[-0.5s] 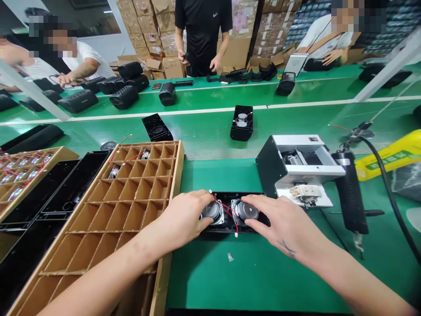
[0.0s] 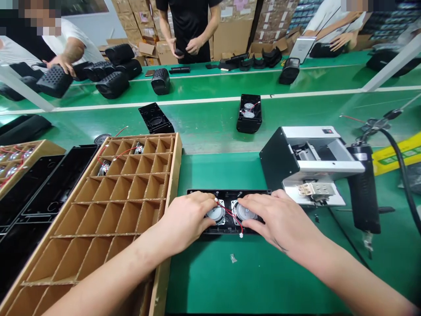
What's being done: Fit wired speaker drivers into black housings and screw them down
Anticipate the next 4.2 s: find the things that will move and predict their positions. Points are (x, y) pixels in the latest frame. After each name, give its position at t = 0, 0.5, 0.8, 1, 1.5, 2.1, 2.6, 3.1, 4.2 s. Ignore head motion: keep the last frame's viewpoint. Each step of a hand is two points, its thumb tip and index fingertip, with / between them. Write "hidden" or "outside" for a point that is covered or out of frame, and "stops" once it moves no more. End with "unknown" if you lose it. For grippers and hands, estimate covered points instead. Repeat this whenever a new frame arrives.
black electric screwdriver: (363, 191) (363, 191) (363, 191) (363, 191) (363, 191) (364, 190) hidden hidden outside
black speaker housing: (228, 212) (228, 212) (228, 212) (228, 212) (228, 212) (236, 211) (231, 212) (235, 225) (234, 226)
round speaker driver with red wire: (215, 212) (216, 213) (217, 213) (217, 213) (216, 213) (225, 221) stops
round speaker driver with red wire: (245, 212) (244, 211) (245, 210) (245, 210) (244, 211) (258, 219) stops
left hand: (213, 219)/(215, 211) (216, 221)/(217, 210) (215, 222)/(217, 210) (215, 222)/(217, 209) (214, 221)/(217, 208) (231, 240)/(243, 206) (230, 233)/(244, 212) (229, 243)/(250, 228) (232, 246)/(248, 226)
right hand: (244, 217)/(239, 205) (243, 217)/(239, 204) (245, 217)/(240, 203) (245, 218)/(240, 203) (245, 217)/(238, 202) (368, 177)/(362, 178) unknown

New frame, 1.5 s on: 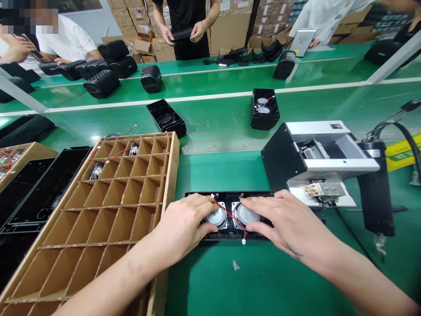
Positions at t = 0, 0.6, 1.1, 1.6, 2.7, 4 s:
black electric screwdriver: (376, 190) (377, 189) hidden hidden outside (345, 164)
black speaker housing: (229, 216) (239, 216) (233, 216) (237, 230) stops
round speaker driver with red wire: (216, 216) (226, 226) stops
round speaker driver with red wire: (247, 214) (263, 225) stops
left hand: (215, 225)/(218, 211) (234, 247)/(246, 210) (232, 238)/(247, 216) (232, 249)/(253, 234) (235, 253)/(251, 231) (235, 250)/(250, 231)
right hand: (248, 221)/(241, 205) (382, 175)/(374, 176) unknown

